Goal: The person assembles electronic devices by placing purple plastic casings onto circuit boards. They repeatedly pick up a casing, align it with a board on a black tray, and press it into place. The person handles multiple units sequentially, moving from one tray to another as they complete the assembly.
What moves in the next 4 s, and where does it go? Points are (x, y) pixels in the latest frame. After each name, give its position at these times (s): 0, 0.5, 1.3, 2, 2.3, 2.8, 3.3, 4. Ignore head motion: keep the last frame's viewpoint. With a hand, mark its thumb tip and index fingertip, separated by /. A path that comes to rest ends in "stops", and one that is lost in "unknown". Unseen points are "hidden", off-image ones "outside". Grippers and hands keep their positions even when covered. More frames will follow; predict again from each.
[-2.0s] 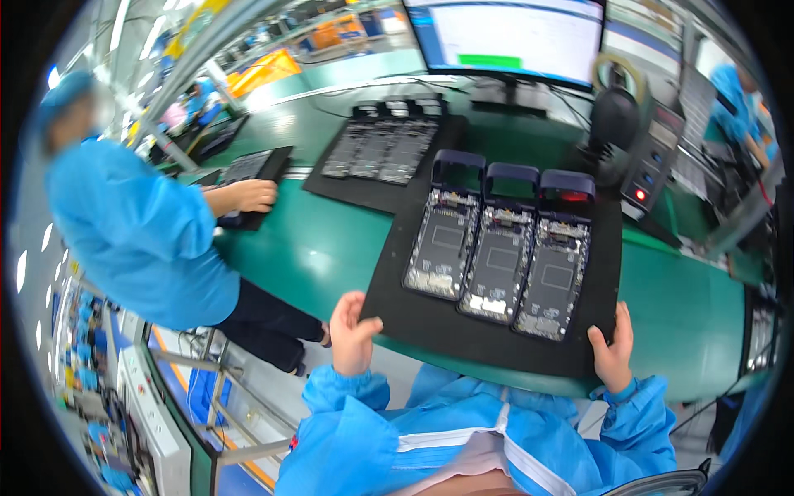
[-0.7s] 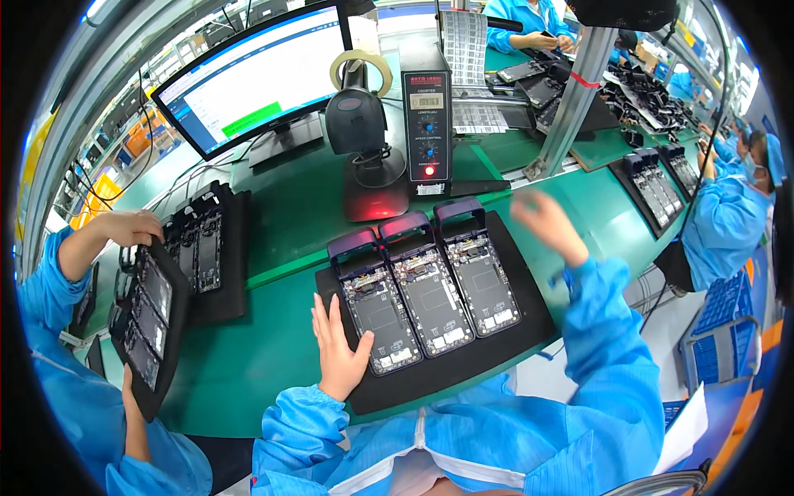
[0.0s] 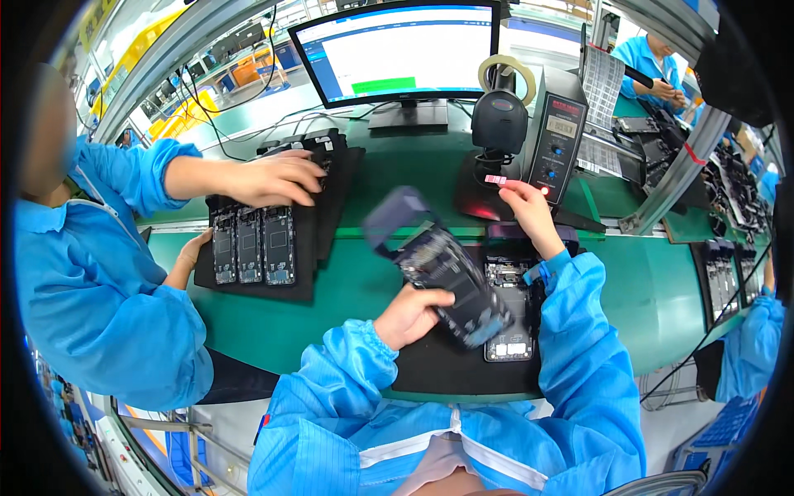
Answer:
device with purple casing: (440, 267) (418, 177) (439, 270) (441, 304) stops
device with purple casing: (509, 295) (509, 295) (509, 295) (509, 295) (509, 292) (422, 174) (466, 240) (484, 253)
white barcode label: (495, 180) (584, 207) (410, 257) (426, 239) stops
white barcode label: hidden hidden hidden hidden (510, 189) (570, 189) (522, 216) (509, 241)
left hand: (449, 291)/(459, 269) (421, 178)/(432, 171) (445, 297)/(431, 268) (494, 321)/(479, 274) (506, 319)/(513, 306) (442, 178)/(447, 170) (478, 271)/(476, 256) (484, 291)/(480, 270)
right hand: (509, 187)/(505, 188) (601, 178)/(594, 191) (509, 213)/(519, 207) (595, 167)/(590, 174) (527, 175)/(521, 186) (572, 163)/(571, 184) (513, 241)/(524, 203) (508, 245)/(517, 235)

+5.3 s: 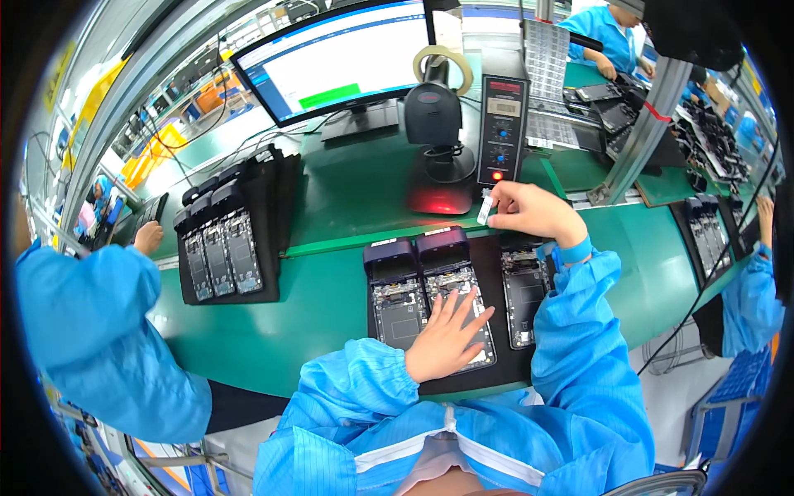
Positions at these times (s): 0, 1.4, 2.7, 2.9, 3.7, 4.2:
device with purple casing: (524, 283) (369, 181) (369, 186) (394, 189) (489, 235) (490, 234)
white barcode label: (485, 210) (573, 185) (574, 228) (556, 242) (510, 257) (495, 253)
left hand: (479, 345)/(492, 308) (373, 187)/(386, 184) (371, 187)/(385, 185) (421, 204)/(420, 193) (474, 258)/(480, 220) (493, 264)/(493, 224)
right hand: (491, 222)/(498, 207) (578, 153)/(577, 168) (568, 237)/(577, 203) (535, 267)/(562, 215) (487, 283)/(519, 237) (477, 279)/(486, 213)

